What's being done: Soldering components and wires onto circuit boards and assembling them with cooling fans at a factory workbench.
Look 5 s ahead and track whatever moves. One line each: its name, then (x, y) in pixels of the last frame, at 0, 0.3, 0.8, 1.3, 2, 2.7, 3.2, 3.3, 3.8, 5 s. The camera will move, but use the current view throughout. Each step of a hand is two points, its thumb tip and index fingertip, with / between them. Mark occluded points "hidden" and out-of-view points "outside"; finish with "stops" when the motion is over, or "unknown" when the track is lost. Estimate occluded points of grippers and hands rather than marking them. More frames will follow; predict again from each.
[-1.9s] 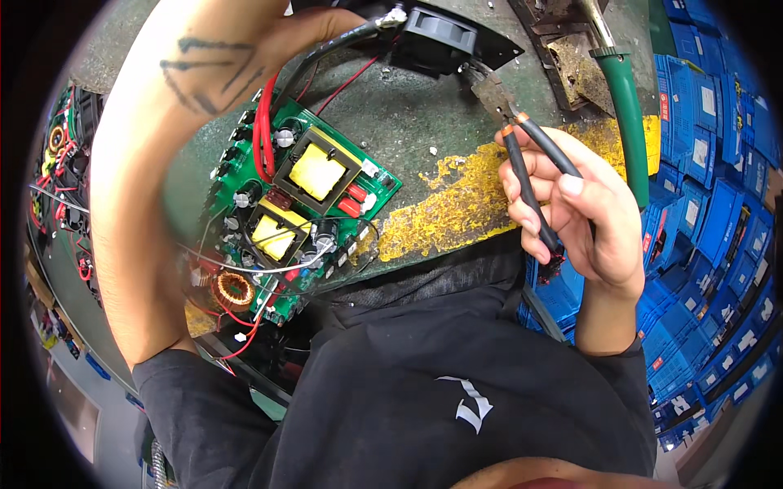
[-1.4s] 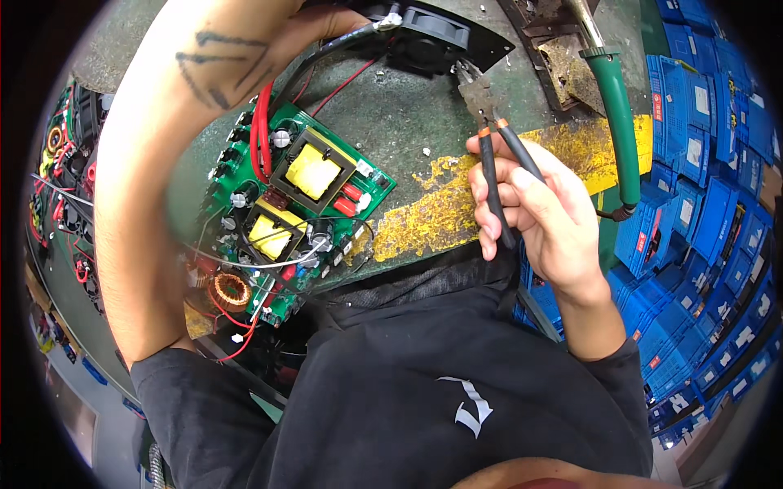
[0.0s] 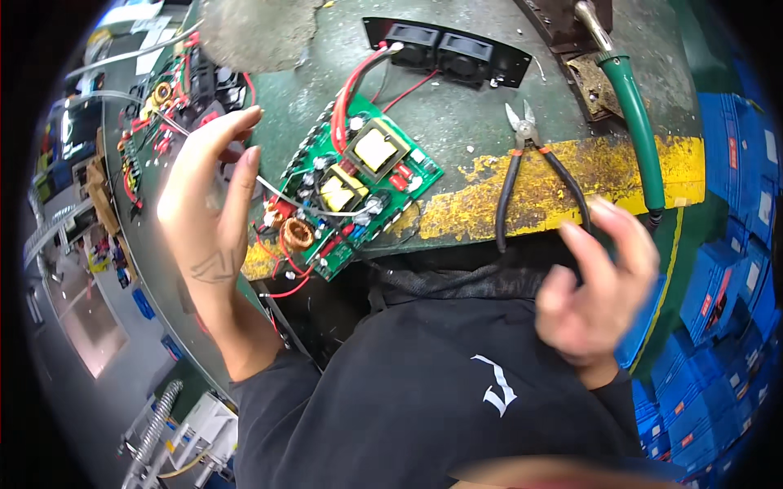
green circuit board with yellow transformers: (132, 171) (132, 171) (132, 171) (132, 171) (146, 183) (160, 194) (163, 205) (158, 204) (173, 201) (173, 201)
left hand: (251, 145)/(254, 106) (254, 160)/(258, 134) (231, 212)/(230, 193) (142, 224)/(140, 219) (152, 205)/(147, 209) (159, 212)/(156, 210) (165, 232)/(161, 230) (168, 232)/(157, 230) (198, 237)/(194, 236) (358, 92)/(365, 45)
right hand: (570, 256)/(586, 211) (548, 358)/(545, 331) (468, 397)/(467, 379) (443, 374)/(443, 358) (618, 267)/(604, 276) (634, 256)/(619, 265) (639, 258)/(623, 264) (640, 261)/(626, 268) (639, 264)/(626, 272) (626, 135)/(645, 76)

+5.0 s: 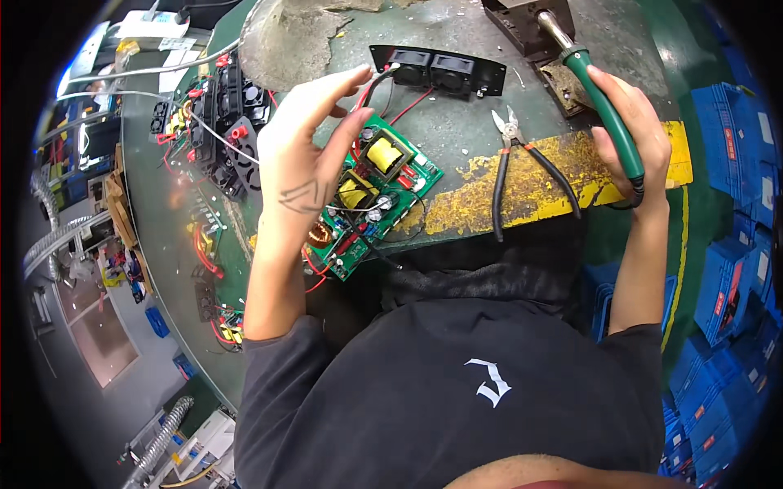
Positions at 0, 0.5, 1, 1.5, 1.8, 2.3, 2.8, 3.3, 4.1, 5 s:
green-handled soldering iron: (577, 60) (681, 152) (680, 208) (677, 228) (669, 252) (585, 277) (577, 256) (567, 251) stops
black dual-fan panel: (437, 72) (437, 72) (456, 80) (457, 108) (467, 110) (459, 114) (476, 112) (471, 114) (465, 117) (476, 114)
left hand: (365, 114)/(368, 76) (434, 117)/(432, 106) (434, 96)/(430, 90) (442, 109)/(433, 103) (440, 116)/(444, 111) (457, 136)/(449, 129) (448, 145)/(457, 118) (439, 149)/(447, 128) (455, 144)/(450, 125) (446, 143)/(452, 117)
right hand: (591, 125)/(599, 69) (718, 243)/(708, 173) (714, 296)/(707, 231) (707, 317)/(707, 253) (694, 337)/(696, 276) (634, 352)/(617, 305) (623, 336)/(604, 288) (609, 329)/(595, 280) stops

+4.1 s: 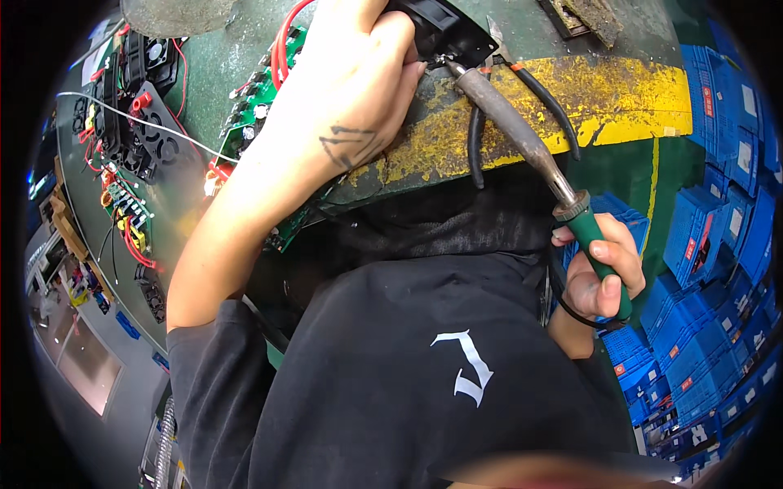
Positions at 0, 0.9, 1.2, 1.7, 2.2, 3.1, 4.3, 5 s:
green-handled soldering iron: (571, 205) (571, 207) (571, 204) (556, 219) (555, 221) (546, 225) (632, 251) (666, 234)
black dual-fan panel: (438, 27) (450, 27) (450, 25) (449, 25) (460, 24) (449, 27) stops
left hand: (424, 60)/(420, 31) (410, 61)/(421, 25) (413, 61)/(424, 20) (441, 43)/(443, 3) (421, 54)/(436, 4) (429, 51)/(435, 4) (427, 53)/(423, 21) (436, 42)/(444, 13)
right hand: (608, 289)/(595, 239) (611, 290)/(595, 238) (610, 283)/(594, 234) (585, 301)/(573, 257) (572, 308)/(566, 263) (548, 318)/(546, 273) (627, 345)/(639, 294) (668, 321)/(676, 272)

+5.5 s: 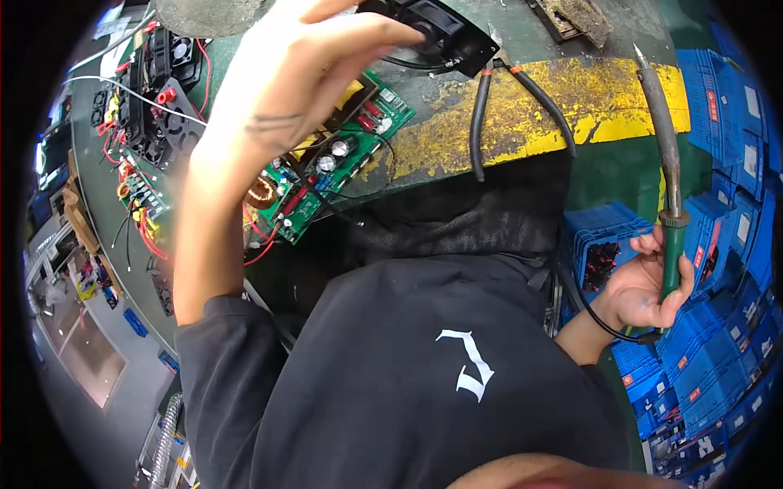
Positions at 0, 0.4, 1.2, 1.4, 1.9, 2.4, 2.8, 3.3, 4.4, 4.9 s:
green-handled soldering iron: (674, 219) (677, 220) (669, 218) (669, 215) (665, 218) (660, 213) (653, 226) (567, 272) (530, 249) (539, 239)
black dual-fan panel: (431, 27) (423, 20) (423, 20) (423, 20) (423, 20) (430, 34) (425, 49) (422, 56) (427, 56) (432, 56)
left hand: (396, 54)/(403, 34) (312, 216)/(327, 191) (366, 73)/(363, 64) (329, 55)/(339, 48) (357, 124)/(349, 124) (429, 76)/(426, 66) (398, 101)/(405, 87) (405, 101)/(405, 95) stops
right hand: (678, 306)/(684, 254) (679, 306)/(685, 255) (673, 303)/(681, 253) (673, 305)/(681, 252) (669, 303)/(678, 253) (668, 296)/(674, 246) (663, 313)/(670, 262) (597, 349)/(588, 312) (534, 351)/(530, 294) (564, 325)/(549, 281)

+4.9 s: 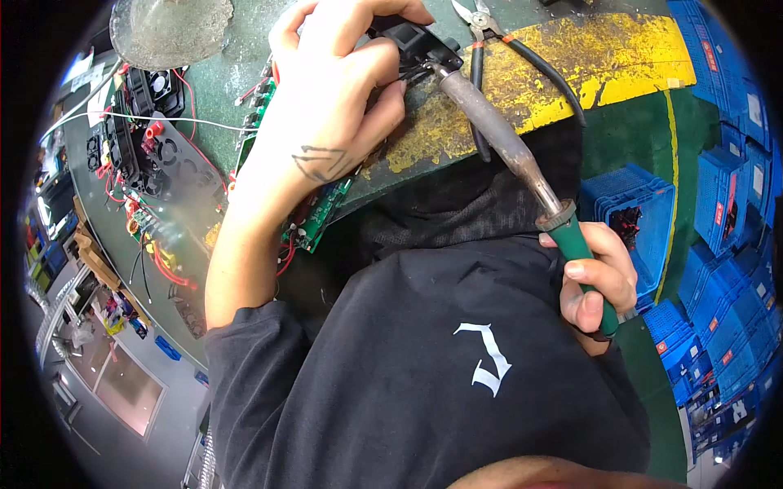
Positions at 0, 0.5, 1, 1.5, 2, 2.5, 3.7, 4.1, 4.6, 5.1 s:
green-handled soldering iron: (557, 216) (558, 212) (557, 213) (554, 219) (558, 216) (575, 234) (674, 188) (674, 192) (678, 182) (681, 173)
green circuit board with yellow transformers: (316, 205) (316, 205) (316, 205) (316, 205) (316, 205) (316, 205) (316, 205) (316, 205) (316, 205) (307, 147)
black dual-fan panel: (410, 39) (411, 39) (408, 42) (409, 42) (409, 39) (409, 39) (402, 39) (406, 38) (393, 23) (397, 25)
left hand: (388, 93)/(386, 84) (390, 95)/(386, 86) (386, 98)/(383, 86) (381, 96)/(382, 82) (386, 98)/(390, 79) (388, 98)/(396, 77) (384, 89)/(376, 85) (385, 85)/(375, 84) (318, 103)/(314, 65) (309, 46)/(296, 51)
right hand: (593, 307)/(572, 261) (601, 292)/(580, 248) (602, 296)/(581, 253) (597, 302)/(576, 260) (602, 300)/(579, 259) (612, 325)/(593, 280) (691, 267)/(687, 217) (689, 273)/(685, 221) (691, 257)/(689, 209) (695, 246)/(691, 201)

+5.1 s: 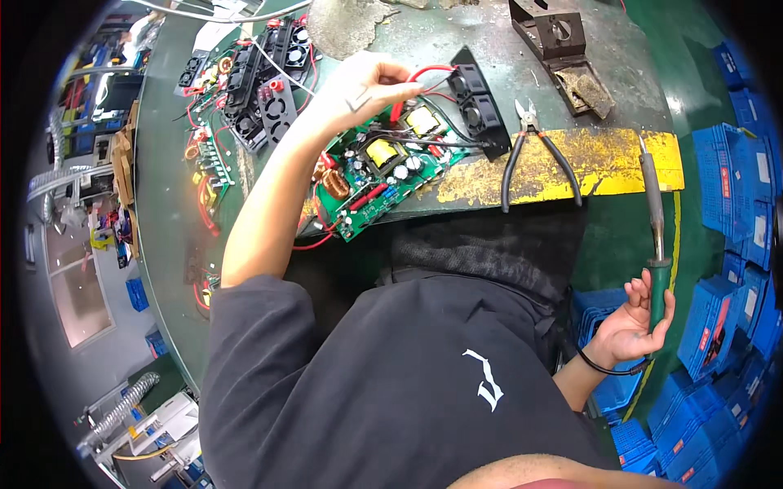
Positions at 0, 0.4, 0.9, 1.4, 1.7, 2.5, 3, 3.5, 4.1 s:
green-handled soldering iron: (659, 263) (669, 270) (685, 243) (672, 162) (675, 116) (696, 173) (674, 178) (677, 198) (685, 265)
green circuit board with yellow transformers: (385, 161) (376, 148) (126, 173) (160, 327) (214, 352) (201, 321) (207, 355) stops
black dual-fan panel: (478, 105) (518, 26) (184, 299) (159, 351) (190, 394) (186, 298) (182, 312) hidden hidden
green circuit board with yellow transformers: (208, 291) (208, 291) (208, 291) (208, 291) (208, 291) (208, 291) (225, 306) (201, 356) (396, 153)
black dual-fan panel: (196, 254) (196, 254) (196, 254) (196, 254) (196, 254) (196, 254) (190, 276) (149, 336) (476, 60)
left hand: (420, 94)/(406, 93) (385, 71)/(375, 52) unknown
right hand: (665, 326)/(665, 286) (670, 331)/(673, 291) (687, 308)/(688, 265) (701, 235)/(689, 185) (722, 215)/(698, 149) (721, 276)/(712, 205) (702, 256)/(690, 202) (694, 265)/(685, 221) (688, 329)/(690, 288)

